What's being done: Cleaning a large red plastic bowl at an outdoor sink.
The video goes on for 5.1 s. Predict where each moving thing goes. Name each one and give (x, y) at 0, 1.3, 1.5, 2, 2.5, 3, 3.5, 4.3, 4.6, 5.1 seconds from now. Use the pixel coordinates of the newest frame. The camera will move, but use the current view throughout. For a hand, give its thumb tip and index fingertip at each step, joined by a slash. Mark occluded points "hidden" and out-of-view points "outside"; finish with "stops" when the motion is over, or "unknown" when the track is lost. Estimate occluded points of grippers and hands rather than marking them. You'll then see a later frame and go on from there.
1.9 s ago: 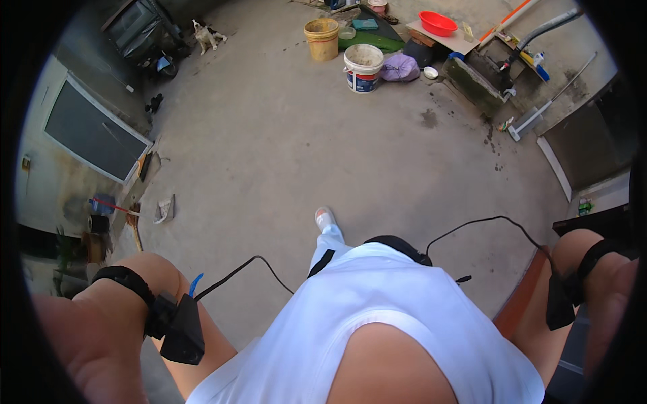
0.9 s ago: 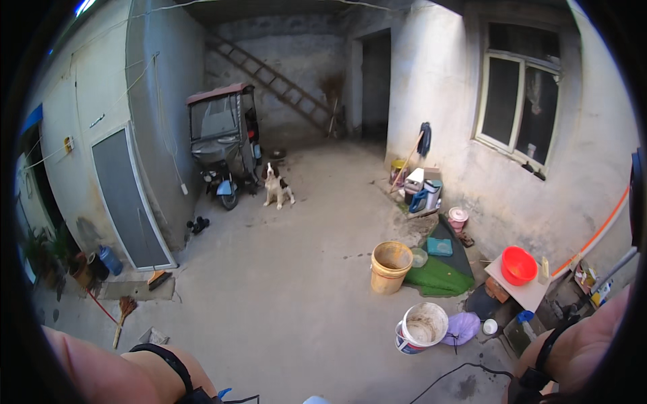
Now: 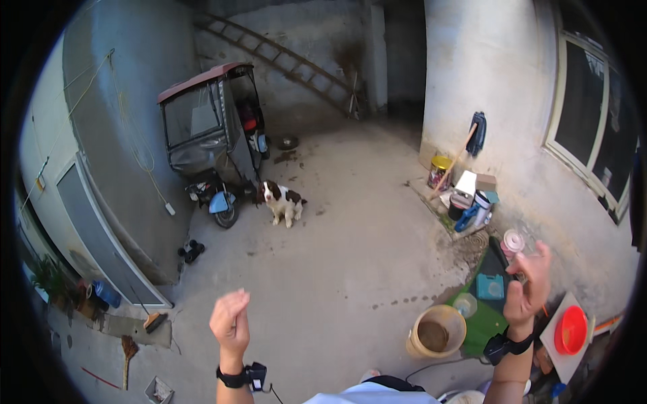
left hand: (239, 310)/(242, 307) (327, 149)/(328, 150) (344, 127)/(345, 128) (365, 109)/(366, 109) (375, 96)/(375, 97) (388, 94)/(388, 95) (418, 93)/(419, 94) (446, 97)/(446, 98) (467, 99)/(467, 99) (478, 102)/(478, 102)
right hand: (512, 285)/(518, 261) (425, 140)/(423, 141) (433, 135)/(432, 137) (423, 117)/(422, 120) (412, 98)/(410, 98) (430, 96)/(429, 97) (453, 99)/(452, 100) (489, 99)/(491, 98) (501, 100)/(503, 98) (519, 99)/(522, 97)

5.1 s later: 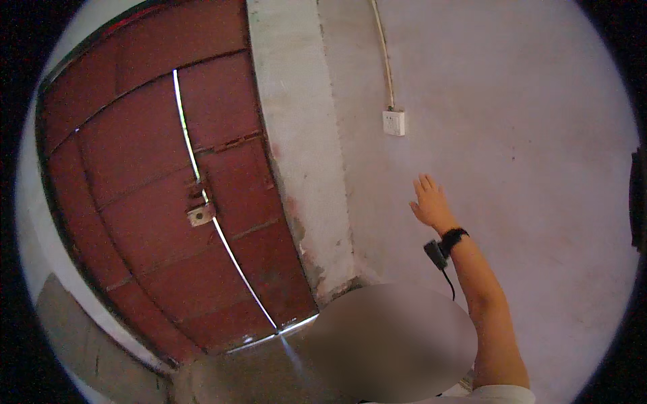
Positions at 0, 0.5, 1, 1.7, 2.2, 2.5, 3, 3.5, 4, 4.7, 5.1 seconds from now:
red and green metal door leaf: (157, 222) (157, 222) (157, 222) (166, 220) (150, 242) (178, 265) (163, 253) (144, 272) (129, 279) (126, 275) (127, 269)
left hand: outside (216, 320)/(212, 316) (186, 241)/(180, 240) (176, 232)/(181, 233) (173, 291)/(174, 290) (225, 303)/(214, 303) (223, 348)/(215, 350) outside outside outside outside
right hand: (413, 209)/(417, 188) (411, 144)/(408, 122) (409, 159)/(400, 141) (372, 201)/(368, 185) (259, 244)/(250, 232) (219, 281)/(211, 273) (188, 288)/(186, 281) (156, 308)/(160, 305) (132, 302)/(138, 302) (117, 295)/(121, 296) (114, 292)/(117, 292)

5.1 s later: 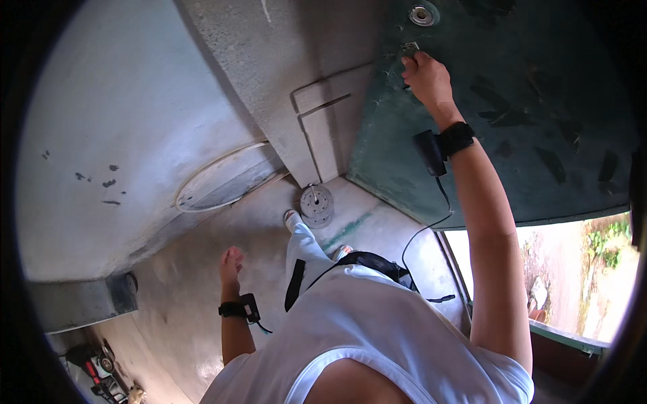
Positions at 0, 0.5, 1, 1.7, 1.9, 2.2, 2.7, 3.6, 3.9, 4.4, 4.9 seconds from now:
red and green metal door leaf: (500, 121) (497, 108) (495, 111) (497, 109) (455, 95) (455, 95) hidden hidden hidden hidden hidden
left hand: (233, 252)/(234, 248) (251, 241)/(253, 239) (248, 238)/(250, 237) (236, 264)/(240, 263) (226, 298)/(230, 296) (208, 318)/(209, 317) (234, 354)/(239, 353) outside outside outside unknown
right hand: (407, 60)/(415, 68) (411, 60)/(419, 67) (411, 61)/(419, 69) (427, 66)/(440, 72) (384, 69)/(395, 64) (226, 150)/(229, 146) (111, 253)/(111, 251) (94, 338)/(89, 334) (82, 358)/(77, 353) unknown

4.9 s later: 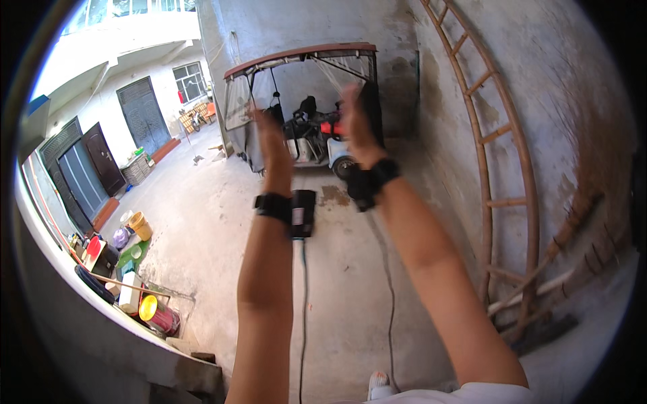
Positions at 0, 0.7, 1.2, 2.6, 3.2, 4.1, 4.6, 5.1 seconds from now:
left hand: (260, 115)/(267, 104) (216, 184)/(233, 163) (177, 270)/(180, 268) (108, 232)/(116, 223) (113, 230)/(118, 227) (120, 214)/(120, 214) (119, 203)/(121, 204) (121, 195)/(123, 194)
right hand: (350, 101)/(329, 103) (301, 140)/(271, 146) (307, 168)/(302, 172) (133, 214)/(129, 215) (147, 212)/(140, 218) (129, 195)/(131, 201) (131, 181)/(131, 189) (136, 177)/(137, 179)

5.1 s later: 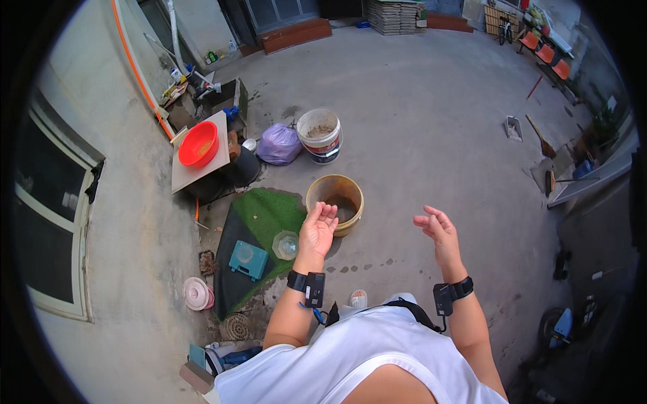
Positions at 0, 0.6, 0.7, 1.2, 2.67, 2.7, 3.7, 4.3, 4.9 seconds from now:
left hand: (314, 205)/(320, 204) (315, 122)/(319, 122) (303, 122)/(306, 122) (303, 68)/(301, 70) (219, 86)/(220, 85) (218, 87)/(220, 87) (221, 102)/(219, 97) (222, 100)/(220, 97) (222, 97)/(223, 100)
right hand: (433, 214)/(424, 208) (412, 90)/(407, 94) (398, 79)/(394, 81) (366, 40)/(363, 41) (223, 73)/(222, 75) (221, 76)/(220, 77) (220, 98)/(220, 101) stops

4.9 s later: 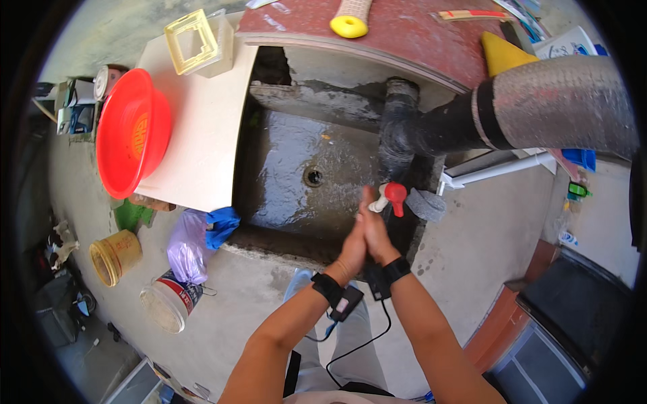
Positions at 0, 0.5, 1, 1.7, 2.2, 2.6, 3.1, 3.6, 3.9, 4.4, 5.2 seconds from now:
large red plastic bowl: (133, 133) (133, 133) (133, 133) (133, 133) (133, 133) (133, 133) (137, 133) (134, 176) (134, 256) (138, 323) (96, 303)
left hand: (353, 212)/(363, 203) (360, 194)/(373, 195) (359, 183)/(366, 182) (366, 213)/(363, 202) (260, 236)/(249, 230) (155, 205)/(158, 210) (151, 175)/(154, 172) (161, 216)/(161, 209) (175, 286)/(173, 279) (181, 343)/(179, 337) (123, 316)/(122, 312)
right hand: (358, 208)/(357, 199) (373, 201)/(359, 199) (369, 201)/(362, 191) (388, 196)/(405, 183) (322, 231)/(329, 201) (236, 190)/(252, 161) (189, 121)/(192, 116) (188, 148)/(188, 137) (178, 220)/(174, 211) (161, 302)/(155, 288) (102, 290)/(100, 281)

